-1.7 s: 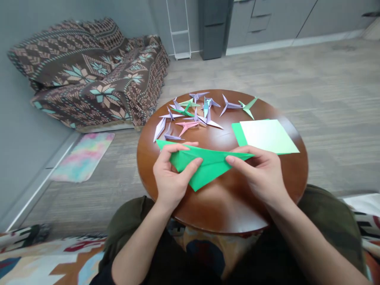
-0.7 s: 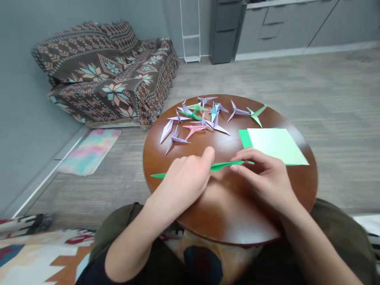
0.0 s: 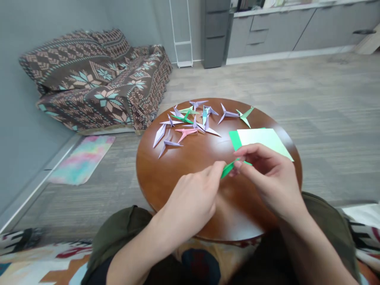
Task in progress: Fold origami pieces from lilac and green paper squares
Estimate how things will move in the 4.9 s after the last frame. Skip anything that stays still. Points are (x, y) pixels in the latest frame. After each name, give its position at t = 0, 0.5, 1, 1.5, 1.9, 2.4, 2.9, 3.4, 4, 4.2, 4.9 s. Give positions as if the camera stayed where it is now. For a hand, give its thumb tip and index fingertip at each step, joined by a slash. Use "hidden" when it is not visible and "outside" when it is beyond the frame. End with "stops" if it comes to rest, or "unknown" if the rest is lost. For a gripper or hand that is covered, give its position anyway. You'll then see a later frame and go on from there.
green folded origami paper: (226, 170) (228, 171) (218, 204) (228, 212) (228, 212) (228, 199) (227, 195) (224, 192) (230, 198) stops
left hand: (208, 185)/(227, 172) (214, 184)/(231, 175) (228, 193)/(237, 194) (243, 197)/(252, 207) (245, 194)/(257, 207) (241, 181)/(252, 188) (238, 174)/(246, 176) (225, 159)/(224, 161) (230, 161)/(222, 165) (228, 159)/(222, 164) (231, 171)/(225, 177)
right hand: (232, 164)/(234, 159) (242, 157)/(238, 160) (237, 175)/(238, 176) (241, 183)/(247, 187) (237, 182)/(244, 178) (228, 172)/(235, 172) (233, 161)/(235, 165) (222, 182)/(227, 179) (221, 185)/(223, 191) (221, 186)/(224, 192) (221, 184)/(220, 189)

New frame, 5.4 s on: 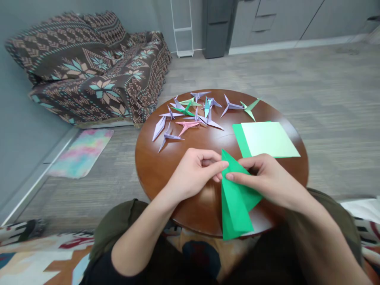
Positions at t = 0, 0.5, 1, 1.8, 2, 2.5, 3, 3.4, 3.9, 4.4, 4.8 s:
left hand: (237, 167)/(228, 173) (235, 162)/(224, 169) (238, 172)/(224, 174) (232, 164)/(220, 166) (232, 163)/(223, 163) (226, 155)/(217, 160) (231, 160)/(221, 162) (235, 169)/(224, 168) (233, 165)/(222, 168) (232, 162)/(223, 163) (233, 168)/(224, 172)
right hand: (223, 179)/(227, 185) (222, 181)/(225, 183) (224, 178)/(228, 182) (220, 183)/(229, 190) (219, 183)/(226, 189) (220, 185)/(233, 192) (221, 183)/(227, 190) (220, 181)/(228, 189) (221, 180)/(222, 184) (221, 182)/(228, 184) (222, 182)/(223, 182)

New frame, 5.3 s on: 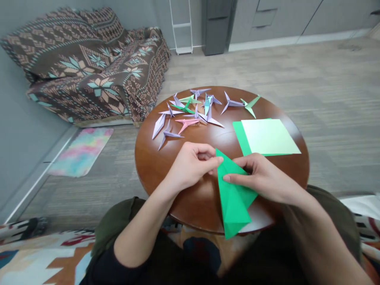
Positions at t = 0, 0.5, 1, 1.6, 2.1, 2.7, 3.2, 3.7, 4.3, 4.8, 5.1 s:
green folded origami paper: (235, 193) (237, 197) (239, 197) (231, 192) (234, 197) (237, 208) (228, 196) (231, 196) (228, 196) (230, 167) (239, 153)
left hand: (228, 165)/(219, 166) (216, 153)/(213, 155) (234, 168)/(218, 168) (229, 161)/(215, 163) (219, 168)/(214, 168) (202, 178)/(203, 180) (220, 170)/(215, 174) (227, 171)/(217, 178) (221, 168)/(213, 175) (216, 141)/(211, 148) (239, 165)/(227, 157)
right hand: (223, 181)/(228, 186) (224, 184)/(235, 189) (224, 172)/(227, 174) (227, 176)/(232, 180) (229, 183)/(237, 188) (231, 194)/(237, 200) (225, 180)/(229, 186) (224, 174)/(226, 178) (226, 179)/(231, 183) (235, 161)/(241, 167) (246, 153)/(246, 158)

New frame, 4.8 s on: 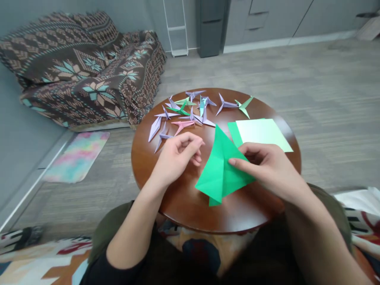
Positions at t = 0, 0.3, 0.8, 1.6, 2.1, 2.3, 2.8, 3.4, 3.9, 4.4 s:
green folded origami paper: (223, 168) (230, 154) (216, 152) (219, 158) (224, 161) (228, 163) (222, 165) (222, 168) (238, 173) (241, 194)
left hand: (208, 143)/(205, 151) (230, 166)/(220, 158) (213, 157)/(223, 143) (222, 152)/(218, 138) (211, 142)/(208, 143) (206, 139)/(201, 139) (219, 152)/(214, 146) (222, 156)/(216, 151) (208, 152)/(205, 145) (209, 162)/(204, 158)
right hand: (228, 162)/(234, 168) (237, 154)/(238, 159) (228, 170)/(211, 161) (227, 151)/(231, 157) (233, 155)/(238, 163) (236, 155)/(242, 165) (231, 158)/(232, 156) (229, 161)/(229, 167) (243, 158)/(245, 168) (237, 172)/(233, 171)

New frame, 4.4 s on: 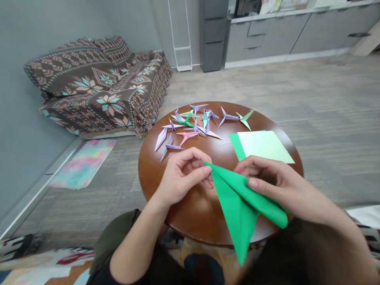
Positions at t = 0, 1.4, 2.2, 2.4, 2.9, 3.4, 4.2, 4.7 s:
green folded origami paper: (243, 203) (245, 187) (239, 186) (237, 186) (238, 186) (240, 191) (242, 192) (240, 184)
left hand: (213, 171)/(209, 168) (216, 182)/(213, 183) (239, 184)/(228, 176) (230, 171)/(226, 173) (228, 170)/(225, 174) (214, 160)/(214, 164) (218, 167)/(215, 168) (218, 164)/(215, 159)
right hand: (240, 181)/(236, 180) (249, 192)/(251, 200) (232, 179)/(232, 188) (233, 177)/(234, 189) (234, 179)/(234, 190) (236, 182)/(240, 195) (238, 183)/(240, 195) (238, 179)/(239, 189)

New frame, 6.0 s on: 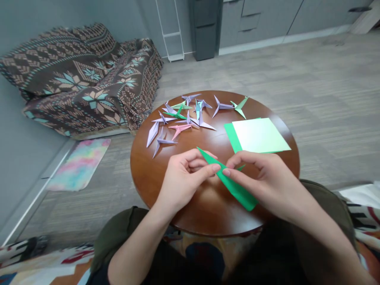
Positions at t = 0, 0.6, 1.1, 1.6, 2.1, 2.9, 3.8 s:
green folded origami paper: (230, 181) (229, 179) (231, 182) (235, 188) (234, 189) (228, 182) (230, 178)
left hand: (223, 169)/(217, 165) (221, 168)/(213, 167) (218, 163)/(211, 165) (216, 175)/(217, 165) (216, 173)/(214, 166) (212, 160)/(203, 163) (222, 173)/(216, 177)
right hand: (225, 171)/(227, 178) (223, 171)/(225, 178) (225, 171)/(227, 179) (226, 175)/(230, 185) (225, 177)/(229, 186) (224, 171)/(224, 179) (229, 171)/(229, 177)

